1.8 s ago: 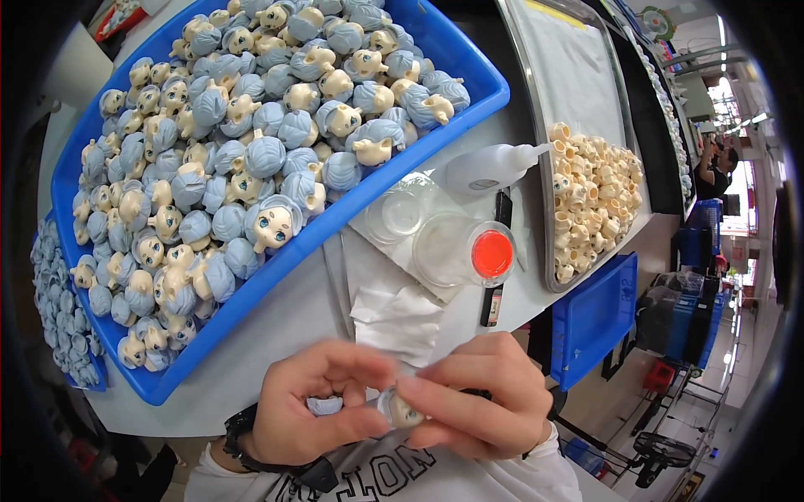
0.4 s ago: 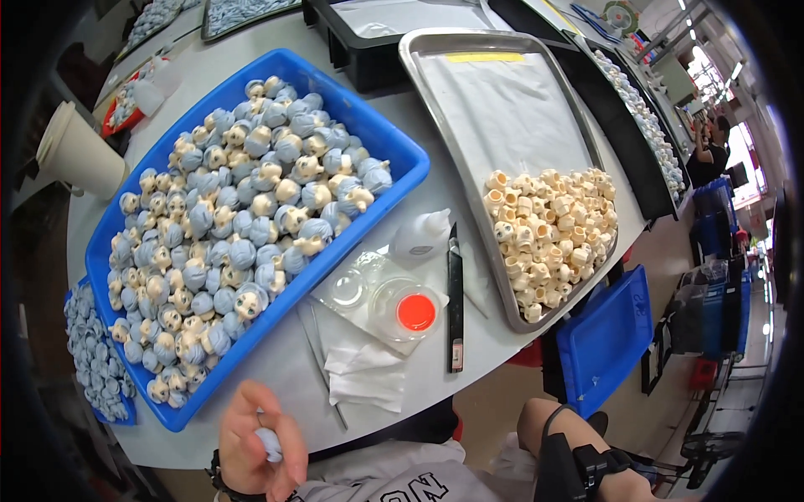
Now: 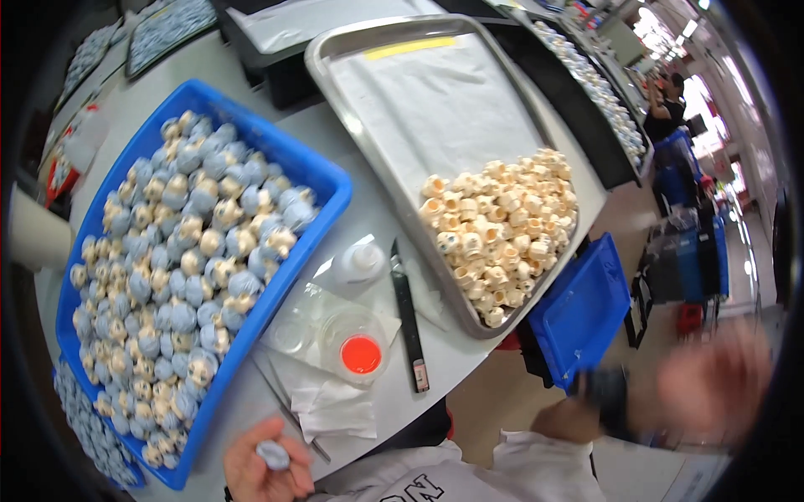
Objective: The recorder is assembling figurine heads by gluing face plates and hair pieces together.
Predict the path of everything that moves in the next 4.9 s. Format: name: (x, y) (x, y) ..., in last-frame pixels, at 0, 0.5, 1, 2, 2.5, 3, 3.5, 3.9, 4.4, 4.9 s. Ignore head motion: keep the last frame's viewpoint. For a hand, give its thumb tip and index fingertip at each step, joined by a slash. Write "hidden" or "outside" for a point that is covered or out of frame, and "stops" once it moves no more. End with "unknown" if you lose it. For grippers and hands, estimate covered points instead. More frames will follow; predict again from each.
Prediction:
light blue hair piece: (273, 454) (279, 460) (278, 460) (304, 478) (307, 486) (295, 465) (312, 474) (299, 460) (271, 433) (277, 464)
cream face plate: hidden (540, 161) (534, 158) (354, 361) (363, 352) (336, 474) (317, 473) (305, 472) (260, 437) (271, 471)
left hand: (255, 461)/(275, 419) (272, 480)/(278, 433) (267, 471)/(281, 434) (302, 492)/(313, 459) (306, 501)/(311, 466) (279, 479)/(282, 444) (311, 486)/(318, 453) (305, 479)/(314, 443) (229, 435)/(278, 408) (246, 477)/(286, 440)
right hand: (708, 272)/(711, 239) (547, 156)/(542, 143) (541, 159)/(538, 149) (388, 368)/(350, 346) (389, 363)/(358, 342) (337, 478)/(334, 465) (325, 483)/(290, 468) outside outside outside

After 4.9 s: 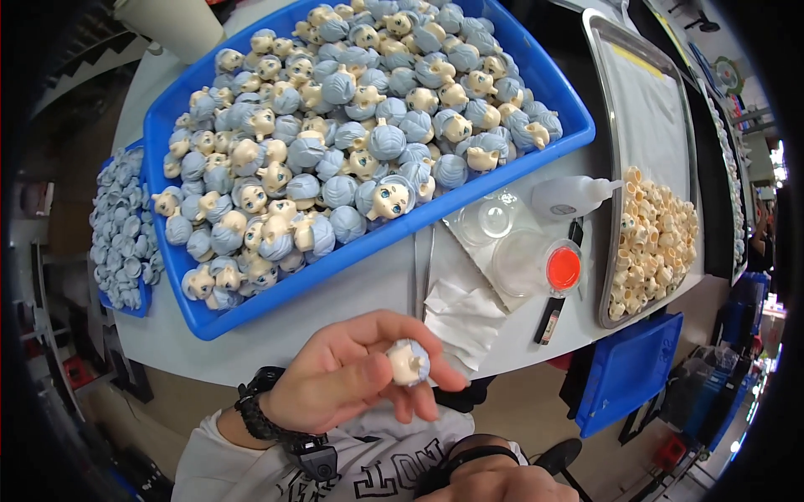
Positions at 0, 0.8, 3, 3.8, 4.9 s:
bunch of light blue hair pieces: hidden hidden (202, 304) (285, 404) (382, 387)
left hand: (381, 362)/(429, 335) (106, 281)/(103, 225) (217, 304)/(200, 288) (275, 347)/(328, 398) (402, 423)/(413, 406)

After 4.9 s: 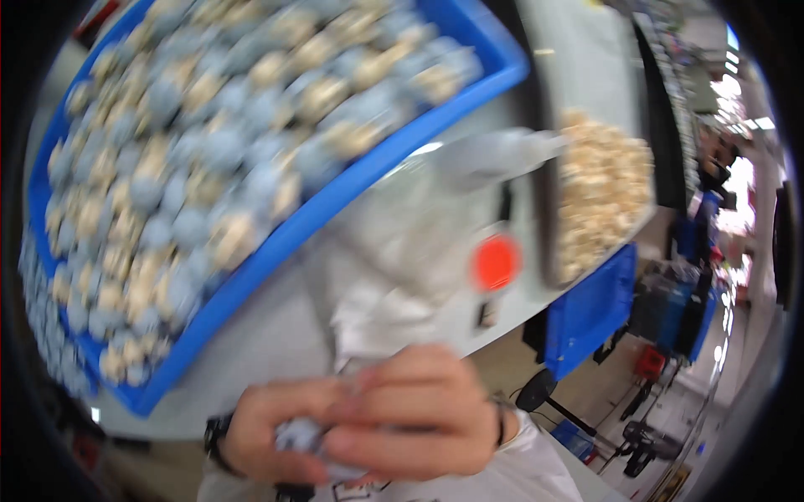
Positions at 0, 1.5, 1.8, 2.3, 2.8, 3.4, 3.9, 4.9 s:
bunch of light blue hair pieces: (301, 438) (323, 473) (342, 465) (323, 436) (300, 430) (308, 438) (300, 425) (297, 411)
cream face plate: hidden (673, 144) (649, 186) (342, 440) (504, 284) (502, 266) (402, 434) (334, 442)
light blue hair piece: hidden hidden hidden (340, 436) (330, 430) (348, 430) (342, 421) (311, 451)
left hand: (333, 477)/(345, 445) (365, 501)/(386, 453) (381, 486)/(412, 450) (367, 461)/(386, 426) (346, 463)/(362, 404) (364, 458)/(377, 398) (349, 452)/(332, 384) (332, 455)/(340, 397)
right hand: (349, 469)/(339, 449) (677, 163)/(673, 134) outside (393, 464)/(389, 454) (518, 322)/(544, 278) (504, 298)/(526, 257) (424, 440)/(457, 405) (347, 439)/(350, 406)

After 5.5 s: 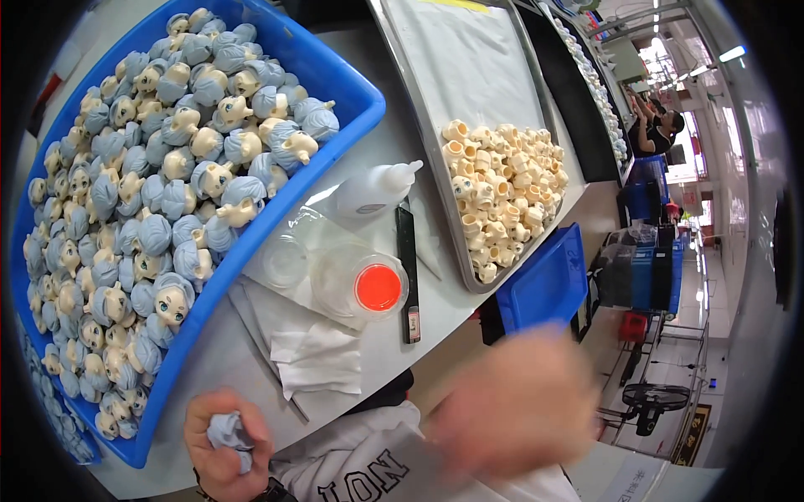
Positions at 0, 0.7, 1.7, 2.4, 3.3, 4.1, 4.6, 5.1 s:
bunch of light blue hair pieces: (230, 435) (272, 449) (267, 441) (255, 438) (271, 440) (278, 440) (279, 444) (283, 446)
cream face plate: hidden (550, 126) (422, 452) (410, 293) (360, 434) (331, 447) (338, 460) (337, 465)
light blue hair piece: hidden hidden (306, 441) (288, 436) (325, 436) (326, 438) (321, 448) (322, 457)
left hand: (228, 461)/(236, 392) (263, 469)/(283, 421) (307, 459)/(306, 393) (267, 457)/(292, 396) (324, 453)/(314, 407) (313, 450)/(330, 416) (300, 452)/(339, 425) (302, 455)/(335, 433)
right hand: (444, 436)/(444, 409) (552, 131)/(561, 119) (410, 436)/(430, 434) (422, 311)/(409, 270) (364, 438)/(371, 418) (332, 453)/(324, 439) (333, 474)/(335, 460) (326, 487)/(325, 444)

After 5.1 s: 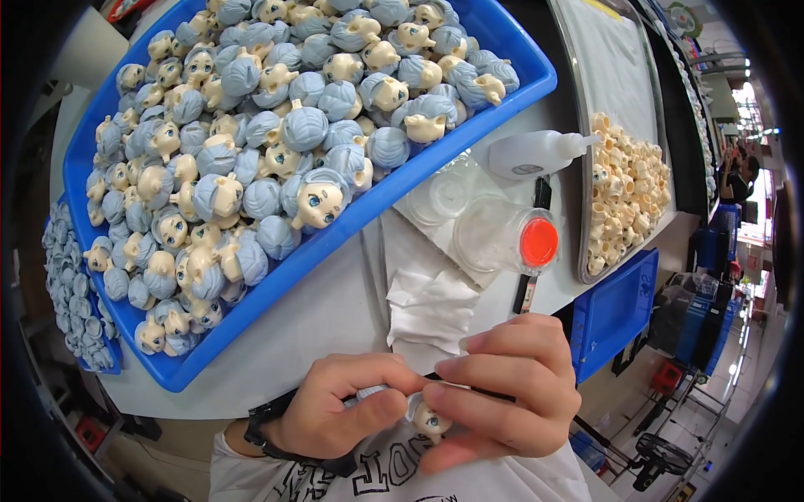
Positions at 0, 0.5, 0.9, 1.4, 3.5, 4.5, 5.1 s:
white squeeze glue bottle: (535, 154) (535, 154) (535, 154) (535, 154) (602, 308) (612, 306) (611, 309)
bunch of light blue hair pieces: (369, 394) (373, 407) (376, 417) (397, 426) hidden (257, 386) (283, 404)
cream face plate: (431, 419) (428, 398) (427, 431) (450, 445) hidden hidden hidden
light blue hair piece: (416, 409) (423, 413) (415, 436) (436, 440) hidden hidden hidden
left hand: (396, 405)/(425, 386) (396, 388)/(410, 413) (408, 448)/(425, 418) (441, 462)/(432, 432) unknown
right hand: (410, 444)/(433, 392) (398, 404)/(429, 367) (396, 435)/(431, 397) (419, 451)/(447, 418) (594, 323)/(606, 259) (601, 323)/(615, 271) (595, 342)/(608, 286)

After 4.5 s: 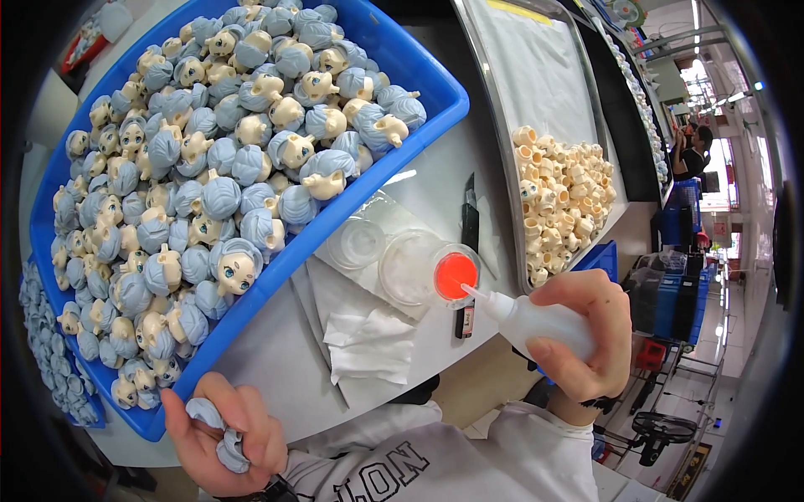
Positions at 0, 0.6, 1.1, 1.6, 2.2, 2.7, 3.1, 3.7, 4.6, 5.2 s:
white squeeze glue bottle: (540, 329) (543, 334) (548, 331) (548, 335) (553, 335) (560, 330) stops
bunch of light blue hair pieces: (219, 433) (241, 447) (273, 465) (278, 464) (275, 459) (279, 448) (278, 445) (278, 448) (282, 451) (282, 454)
left hand: (159, 383)/(227, 415) (193, 420)/(262, 429) (242, 456)/(293, 446) (246, 458)/(297, 445) (242, 453)/(292, 442) (249, 438)/(301, 427) (245, 433)/(301, 421) (248, 435)/(290, 428) (254, 444)/(294, 431) (252, 444)/(297, 434)
right hand: (536, 344)/(543, 292) (532, 363)/(538, 307) (532, 359)/(539, 306) (530, 358)/(538, 311) (535, 344)/(541, 303) (538, 351)/(548, 303) (540, 346)/(547, 301) (543, 339)/(550, 300) (543, 353)/(547, 303) (547, 348)/(548, 301)

